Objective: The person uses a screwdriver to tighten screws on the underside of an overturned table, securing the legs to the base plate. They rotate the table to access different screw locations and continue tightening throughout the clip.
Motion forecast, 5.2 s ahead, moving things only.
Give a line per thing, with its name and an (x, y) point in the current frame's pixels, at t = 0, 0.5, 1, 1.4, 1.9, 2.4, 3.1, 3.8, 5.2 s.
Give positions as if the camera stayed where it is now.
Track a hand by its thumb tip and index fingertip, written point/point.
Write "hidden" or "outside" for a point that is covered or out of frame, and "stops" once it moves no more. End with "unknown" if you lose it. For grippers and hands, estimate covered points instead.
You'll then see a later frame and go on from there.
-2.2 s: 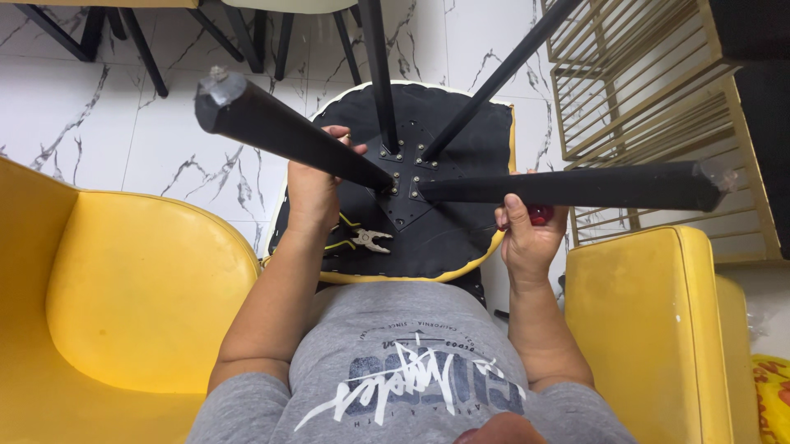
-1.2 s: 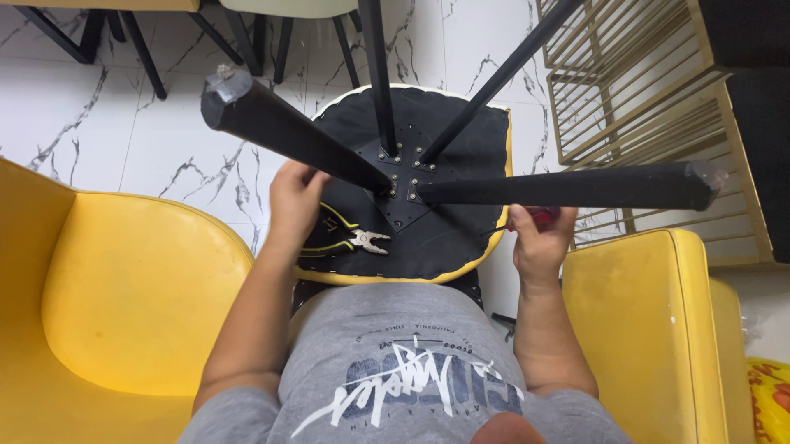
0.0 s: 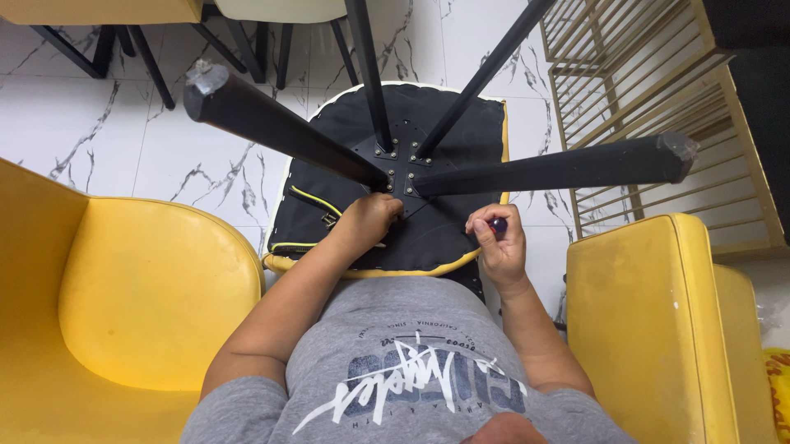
red-handled screwdriver: (495, 226) (478, 227) (438, 195) (430, 188) (421, 185) (405, 182) (402, 184) (402, 186) (418, 181)
left hand: (388, 217)/(400, 213) (393, 216)/(400, 213) (394, 219)/(396, 213) (394, 219)/(396, 213) (391, 221)/(396, 213) (396, 221)/(394, 215) (407, 206)/(408, 203) (404, 210)/(407, 206) (418, 204)/(424, 192)
right hand: (475, 222)/(484, 221) (459, 224)/(467, 222) (423, 194)/(430, 193) (416, 187)/(422, 185) (404, 186)/(411, 185) (389, 193)/(390, 179) (398, 197)/(386, 178) (399, 199)/(391, 168) (401, 190)/(430, 176)

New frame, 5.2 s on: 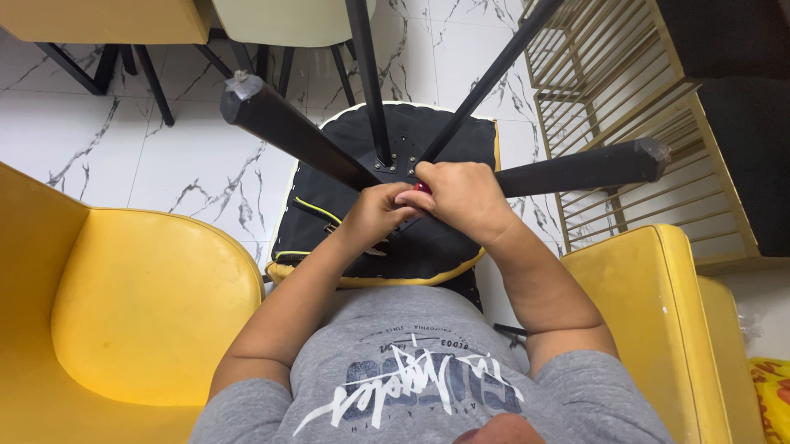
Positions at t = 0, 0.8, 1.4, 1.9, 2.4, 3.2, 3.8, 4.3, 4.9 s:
right hand: (404, 198)/(431, 186) (404, 204)/(424, 189) (403, 202)/(426, 187) (407, 207)/(423, 187) (406, 206)/(421, 190) (413, 211)/(421, 198) (411, 205)/(425, 189) (407, 205)/(427, 193) (410, 212)/(412, 185)

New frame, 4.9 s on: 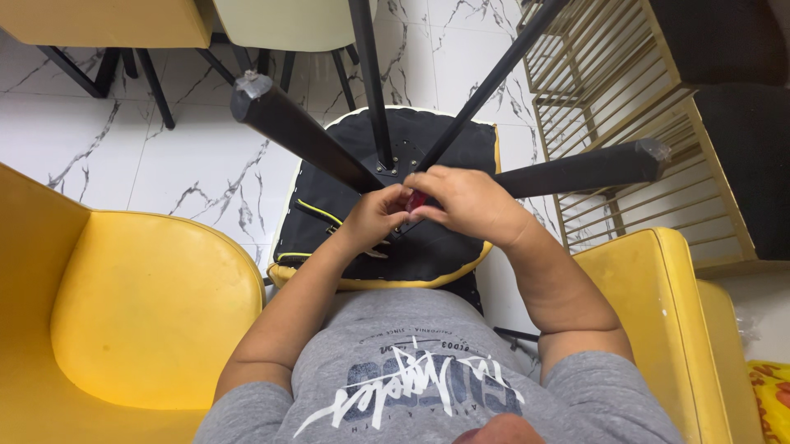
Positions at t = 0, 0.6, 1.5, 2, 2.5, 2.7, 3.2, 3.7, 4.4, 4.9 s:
right hand: (412, 215)/(414, 187) (415, 214)/(412, 197) (410, 211)/(424, 194) (408, 211)/(419, 195) (405, 205)/(425, 189) (408, 205)/(421, 195) (410, 212)/(421, 201) (404, 210)/(419, 198) (399, 201)/(426, 194) (402, 202)/(428, 193)

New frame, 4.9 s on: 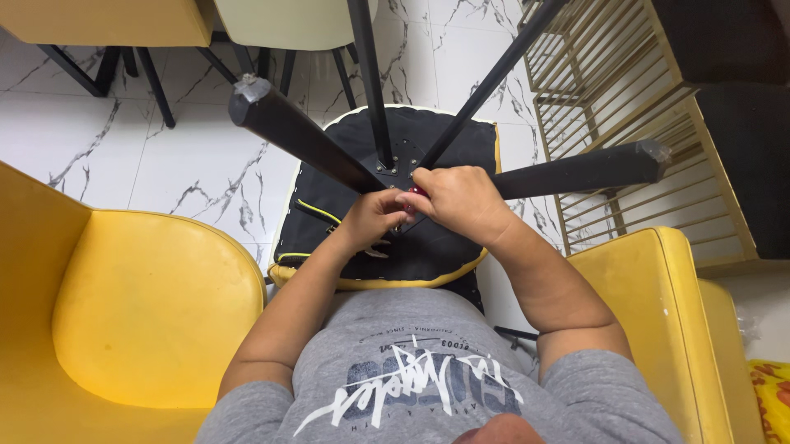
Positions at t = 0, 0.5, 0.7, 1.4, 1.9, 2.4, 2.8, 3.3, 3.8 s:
red-handled screwdriver: (415, 194) (411, 193) (413, 194) (407, 193) (404, 199) (415, 200) (406, 233) (460, 224) (410, 178)
left hand: (410, 218)/(415, 209) (409, 215)/(412, 203) (407, 216)/(412, 206) (411, 217)/(413, 207) (407, 216)/(410, 210) (405, 225)/(402, 204) (314, 239)/(316, 229) (329, 238)/(323, 232) (346, 158)/(343, 148)
right hand: (401, 200)/(428, 192) (403, 203)/(424, 194) (395, 206)/(407, 186) (412, 156)/(401, 180) (405, 164)/(403, 197) (427, 164)/(412, 186) (410, 195)/(411, 203) (442, 226)/(441, 230) (409, 154)/(409, 165)

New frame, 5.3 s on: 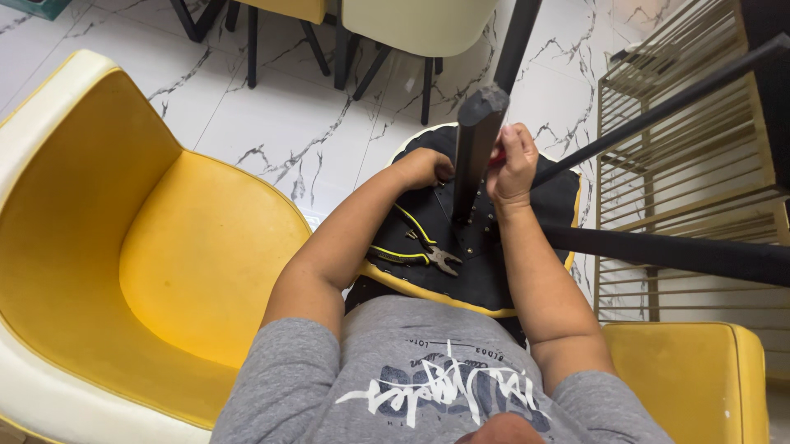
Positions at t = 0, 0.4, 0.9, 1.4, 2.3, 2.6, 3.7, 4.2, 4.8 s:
red-handled screwdriver: (497, 153) (501, 165) (501, 164) (501, 160) (480, 161) (482, 162) (476, 157) (466, 157) (465, 155)
left hand: (436, 182)/(453, 174) (437, 179)/(444, 176) (431, 179)/(439, 175) (429, 181)/(438, 180) (425, 178)/(429, 173) stops
right hand: (510, 128)/(504, 142) (520, 130)/(514, 147) (519, 132)/(512, 147) (518, 131)/(510, 148) (502, 163)/(494, 173) (506, 166)/(497, 176) (502, 160)/(491, 173) (490, 132)/(482, 147) (479, 131)/(471, 149)

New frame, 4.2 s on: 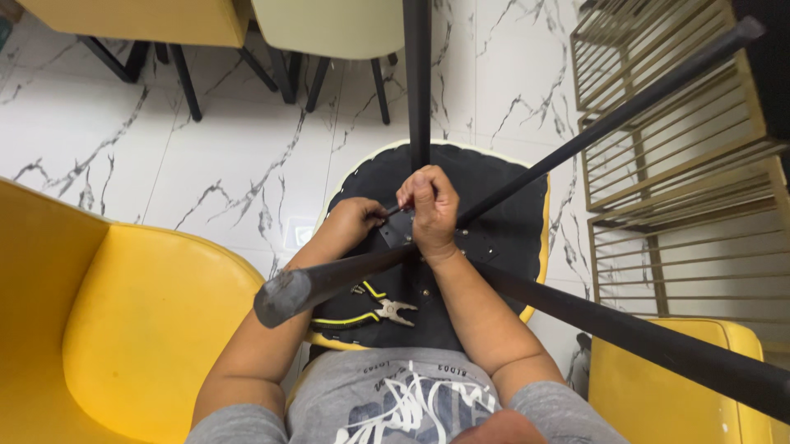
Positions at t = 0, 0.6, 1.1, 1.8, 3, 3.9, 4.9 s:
red-handled screwdriver: (397, 208) (398, 204) (398, 204) (388, 208) hidden hidden (391, 187)
left hand: (378, 223)/(384, 214) (378, 222)/(383, 212) (379, 222)/(384, 213) (376, 224)/(380, 214) (393, 204)/(392, 198) (391, 212)/(398, 206) (378, 206)/(383, 198)
right hand: (419, 176)/(416, 191) (407, 174)/(404, 193) (410, 177)/(408, 196) (378, 184)/(382, 197) (407, 152)/(399, 172) (377, 164)/(370, 169) (388, 191)/(391, 163)

